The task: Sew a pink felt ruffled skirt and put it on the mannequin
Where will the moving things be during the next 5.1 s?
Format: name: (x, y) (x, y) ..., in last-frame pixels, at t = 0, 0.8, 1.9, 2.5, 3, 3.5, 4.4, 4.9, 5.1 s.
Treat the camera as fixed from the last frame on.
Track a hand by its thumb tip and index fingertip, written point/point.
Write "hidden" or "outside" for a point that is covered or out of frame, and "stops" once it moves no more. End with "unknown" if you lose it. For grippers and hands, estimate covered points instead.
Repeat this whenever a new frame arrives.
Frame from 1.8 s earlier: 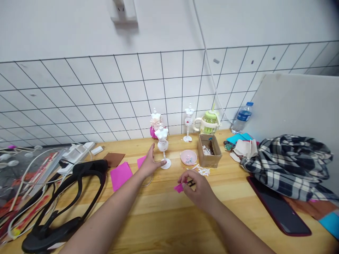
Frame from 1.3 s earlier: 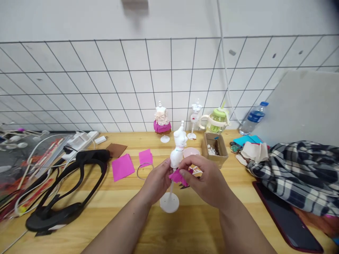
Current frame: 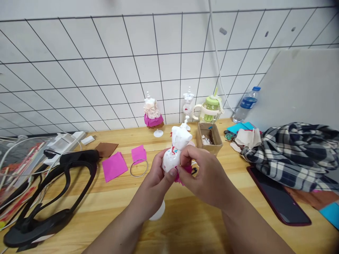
pink ruffled felt skirt: (184, 171) (164, 167) (161, 168) (160, 167) (158, 172) (159, 171) stops
white mini mannequin on a stand: (172, 159) (164, 152) (164, 153) (162, 151) (159, 152) stops
left hand: (179, 169)/(176, 151) (157, 156)/(166, 153) (158, 158)/(166, 160) (154, 157)/(162, 150) (152, 157)/(158, 144) (153, 156)/(161, 146) (153, 156)/(160, 146) (152, 157)/(154, 144) (152, 158)/(153, 145)
right hand: (180, 168)/(186, 171) (172, 161)/(170, 162) (171, 167)/(171, 167) (169, 165)/(168, 162) (165, 169)/(166, 162) (167, 168)/(162, 163) (168, 169)/(161, 166) (166, 170)/(162, 165) (167, 171)/(165, 170)

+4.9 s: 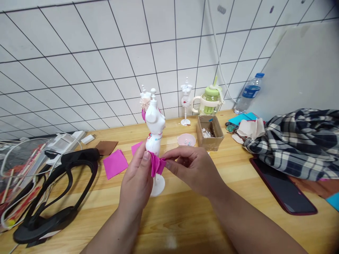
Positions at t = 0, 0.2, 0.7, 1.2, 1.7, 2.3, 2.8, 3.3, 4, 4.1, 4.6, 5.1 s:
pink ruffled felt skirt: (157, 165) (158, 165) (160, 159) (165, 160) (172, 164) (167, 162) (164, 165) (163, 168) (164, 178) (164, 182) (165, 167) (165, 156)
white mini mannequin on a stand: (153, 145) (154, 145) (159, 144) (162, 144) (155, 147) (155, 146) (162, 149) (159, 150) (156, 157) (153, 164) (152, 156) (153, 150)
left hand: (147, 152)/(150, 139) (148, 154)/(149, 140) (153, 150)/(165, 146) (154, 152)/(162, 143) (155, 155)/(151, 143) (152, 153)/(156, 143) (155, 154)/(164, 150) (152, 156)/(162, 150) (152, 167)/(161, 149) (146, 180)/(156, 149) (153, 167)/(148, 144) (160, 161)/(147, 141)
right hand: (162, 165)/(159, 161) (163, 167)/(162, 165) (171, 154)/(170, 155) (176, 152)/(177, 156) (179, 160)/(183, 162) (178, 153)/(180, 155) (175, 156)/(178, 159) (176, 157)/(180, 161) (172, 161)/(180, 165) (170, 163)/(180, 166) (178, 145)/(178, 148) (168, 158)/(170, 157)

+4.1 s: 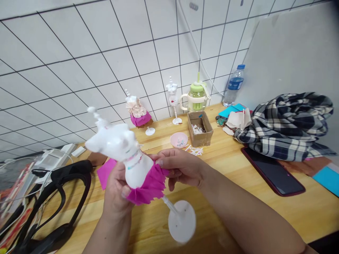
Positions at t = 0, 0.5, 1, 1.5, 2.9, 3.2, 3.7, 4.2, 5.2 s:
pink ruffled felt skirt: (151, 186) (152, 170) (151, 159) (152, 159) (132, 160) (138, 167) (152, 163) (156, 163) (160, 163)
white mini mannequin on a stand: (138, 169) (138, 161) (139, 156) (140, 156) (109, 162) (116, 175) (136, 177) (141, 178) hidden
left hand: (129, 187)/(142, 154) (139, 173)/(134, 150) (148, 165)/(132, 147) (148, 167)/(135, 150) (127, 176)/(110, 147) (131, 183)/(114, 161) (142, 183)/(136, 169) (143, 181)/(142, 173) unknown
right hand: (155, 166)/(168, 167) (162, 147)/(164, 150) (154, 162)/(155, 160) (152, 167)/(153, 159) (161, 156)/(157, 155) (163, 155)/(155, 150) (156, 149)/(160, 159) (158, 153)/(161, 151) (162, 153)/(158, 143)

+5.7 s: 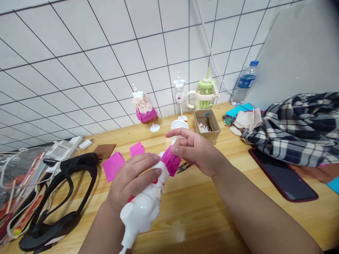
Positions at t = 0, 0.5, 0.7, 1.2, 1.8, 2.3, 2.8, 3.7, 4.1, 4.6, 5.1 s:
pink ruffled felt skirt: (171, 162) (174, 163) (174, 164) (173, 161) (160, 153) (155, 150) (155, 150) (151, 146) (154, 146) stops
white mini mannequin on a stand: hidden (161, 180) (163, 180) (162, 180) (145, 166) (137, 158) (137, 156) (132, 152) (136, 152) stops
right hand: (170, 149)/(167, 138) (172, 143)/(168, 138) (169, 153)/(167, 140) (171, 152)/(165, 141) (176, 136)/(170, 135) (164, 154)/(163, 150) (167, 148)/(175, 158) (163, 148)/(164, 153) (160, 161)/(161, 151) (161, 156)/(163, 154) (156, 157)/(155, 154)

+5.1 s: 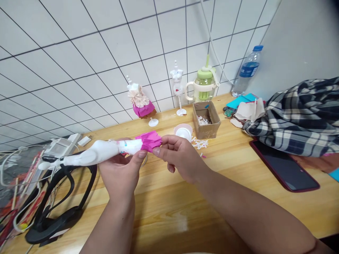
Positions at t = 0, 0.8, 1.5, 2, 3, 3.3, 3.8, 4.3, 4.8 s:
pink ruffled felt skirt: (150, 141) (149, 139) (147, 140) (148, 140) (142, 150) (145, 147) (156, 155) (154, 154) (152, 156)
white mini mannequin on a stand: (130, 147) (130, 143) (139, 129) (141, 129) (124, 151) (126, 153) (140, 158) (138, 157) (131, 160)
left hand: (144, 146)/(130, 143) (143, 153)/(126, 141) (127, 145)/(122, 141) (137, 144)/(134, 144) (125, 165)/(113, 142) (132, 164)/(119, 148) (144, 171)/(135, 153) (141, 169)/(131, 149) (138, 170)/(125, 153)
right hand: (151, 152)/(152, 148) (168, 139)/(165, 133) (161, 154)/(160, 161) (158, 156)/(157, 161) (169, 148)/(155, 147) (166, 144)/(157, 136) (159, 150)/(160, 153) (160, 152)/(161, 153) (166, 147)/(167, 148)

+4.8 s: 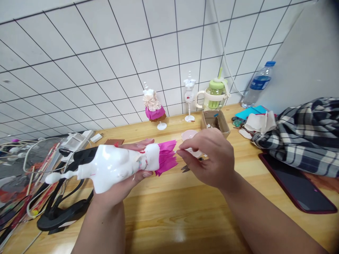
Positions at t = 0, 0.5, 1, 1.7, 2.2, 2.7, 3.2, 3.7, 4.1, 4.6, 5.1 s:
pink ruffled felt skirt: (167, 157) (171, 160) (174, 164) (173, 171) (172, 173) (166, 163) (165, 162) (161, 154) (162, 156) (163, 158) (164, 161)
white mini mannequin on a stand: (148, 158) (154, 171) (156, 177) (152, 176) (151, 178) (146, 170) (145, 167) (142, 150) (146, 151) (151, 163) (154, 164)
left hand: (152, 169)/(145, 152) (165, 174)/(168, 163) (166, 180)/(168, 171) (162, 181)/(164, 162) (161, 182)/(164, 167) (155, 178)/(158, 157) (155, 174)/(157, 153) (149, 150)/(144, 151) (152, 151)/(145, 158) (154, 151)/(144, 162) (153, 152)/(145, 168)
right hand: (181, 150)/(182, 151) (176, 152)/(174, 135) (176, 155)/(171, 142) (174, 158)/(170, 157) (174, 160)/(170, 160) (179, 159)/(175, 158) (177, 163)/(174, 162) (172, 163)/(169, 163) (161, 169)/(167, 165) (167, 163)/(164, 163) (169, 164)/(168, 165)

